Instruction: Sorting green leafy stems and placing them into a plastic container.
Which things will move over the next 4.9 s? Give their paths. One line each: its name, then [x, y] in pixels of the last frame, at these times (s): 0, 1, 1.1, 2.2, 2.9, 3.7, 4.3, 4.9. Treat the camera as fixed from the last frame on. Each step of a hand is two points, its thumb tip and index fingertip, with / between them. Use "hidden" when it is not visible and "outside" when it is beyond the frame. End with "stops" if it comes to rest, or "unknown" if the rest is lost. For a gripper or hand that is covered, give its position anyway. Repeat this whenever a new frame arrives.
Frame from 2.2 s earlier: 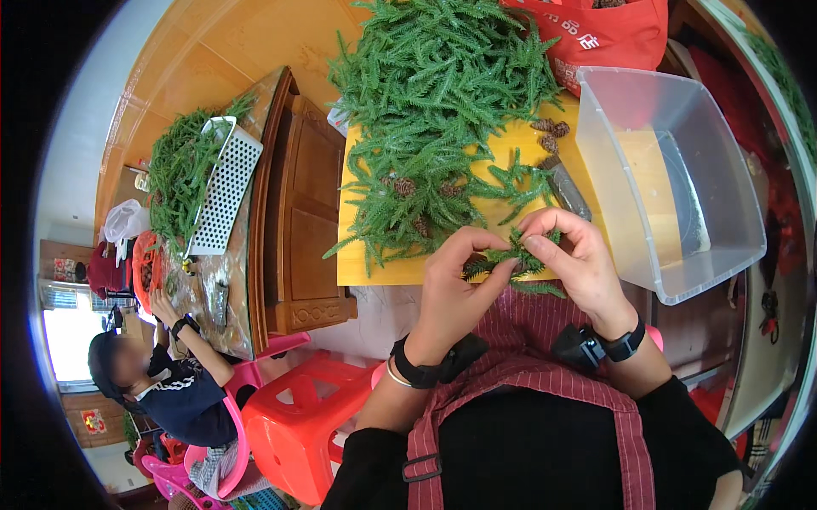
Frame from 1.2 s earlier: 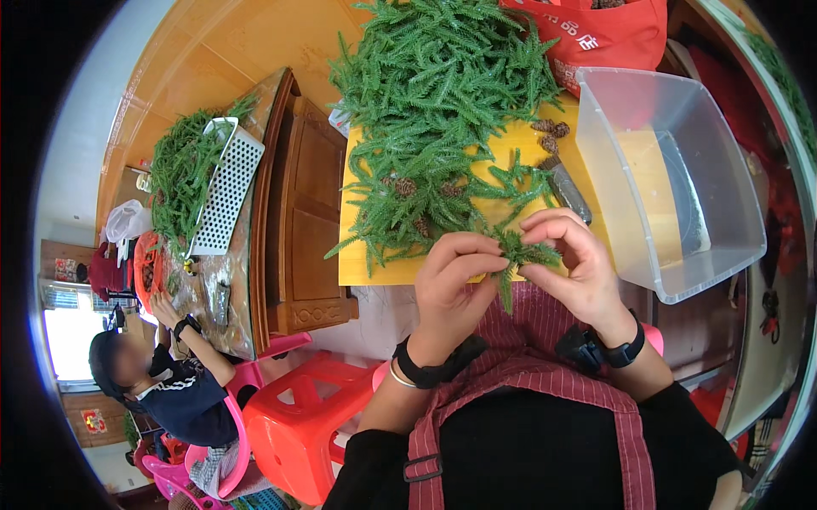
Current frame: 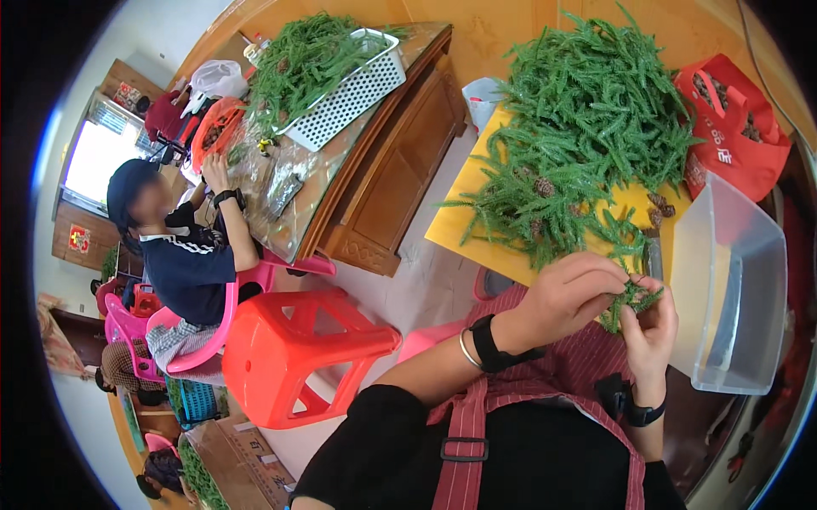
green fir sprig with pine cone: [625, 298] [620, 301] [620, 301] [614, 292] [614, 288] [607, 291] [552, 203] [550, 179]
left hand: [608, 294]/[617, 290] [601, 306]/[612, 307] [601, 306]/[611, 307] [602, 297]/[610, 293] [600, 295]/[607, 284] [603, 303]/[608, 266] [550, 200]/[541, 169] [539, 180]/[520, 134]
right hand: [621, 308]/[636, 278] [626, 312]/[646, 300] [625, 312]/[646, 300] [620, 309]/[642, 290] [630, 305]/[645, 279] [635, 297]/[635, 286] [631, 304]/[628, 306] [615, 299]/[614, 298]

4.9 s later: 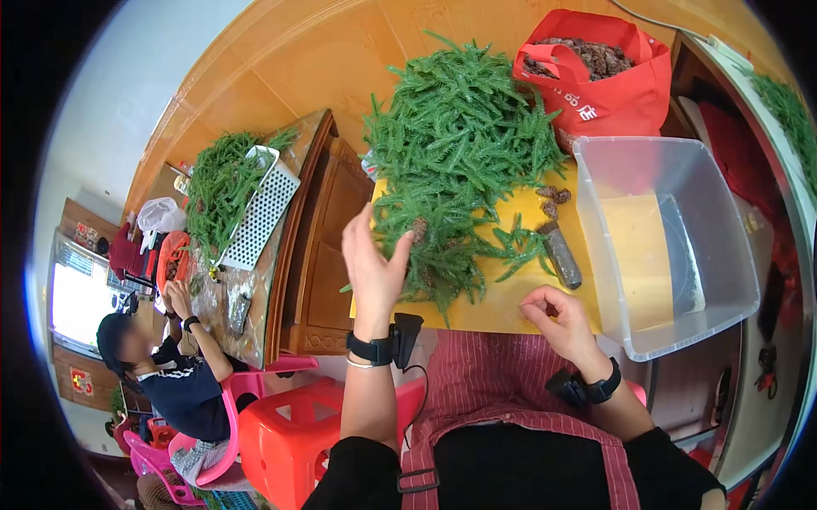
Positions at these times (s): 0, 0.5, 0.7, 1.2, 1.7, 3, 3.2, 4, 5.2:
small green fir sprig: [520, 246] [520, 246] [527, 241] [528, 247] [529, 282] [535, 301] [534, 300] [542, 283] [544, 281]
left hand: [406, 239]/[373, 210] [494, 258]/[481, 223] [542, 266]/[533, 228] [530, 258]/[520, 225] [508, 279]/[515, 254] [528, 302]/[524, 284] [528, 299]/[522, 284] [538, 306]/[531, 287] [532, 300]/[529, 282]
right hand: [526, 309]/[526, 308] [541, 297]/[542, 292] [541, 293]/[543, 281] [559, 279]/[560, 263] [552, 291]/[547, 277] [539, 315]/[547, 297] [537, 316]/[546, 293] [536, 311]/[550, 291] [544, 306]/[558, 283]

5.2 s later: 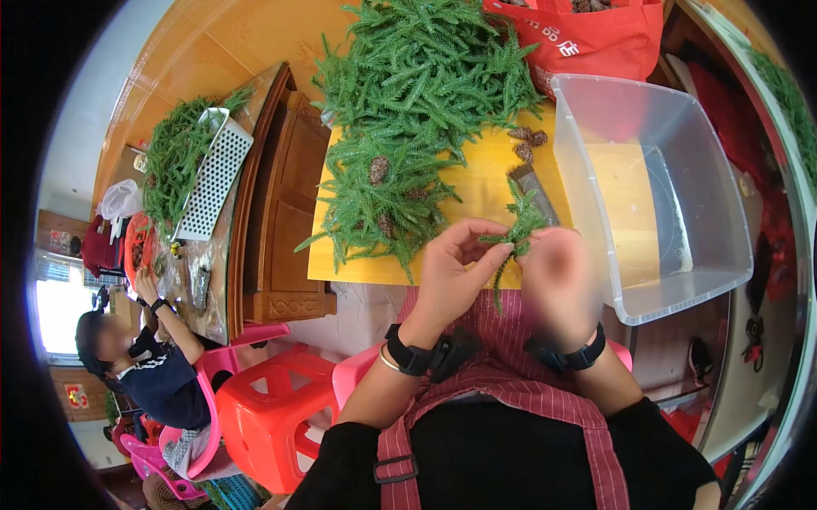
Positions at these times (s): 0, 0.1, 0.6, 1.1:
small green fir sprig: [518, 229] [518, 231] [517, 238] [511, 247]
right hand: [520, 258]/[535, 232] [522, 257]/[532, 236] [515, 261]/[524, 250] [523, 255]/[519, 238]

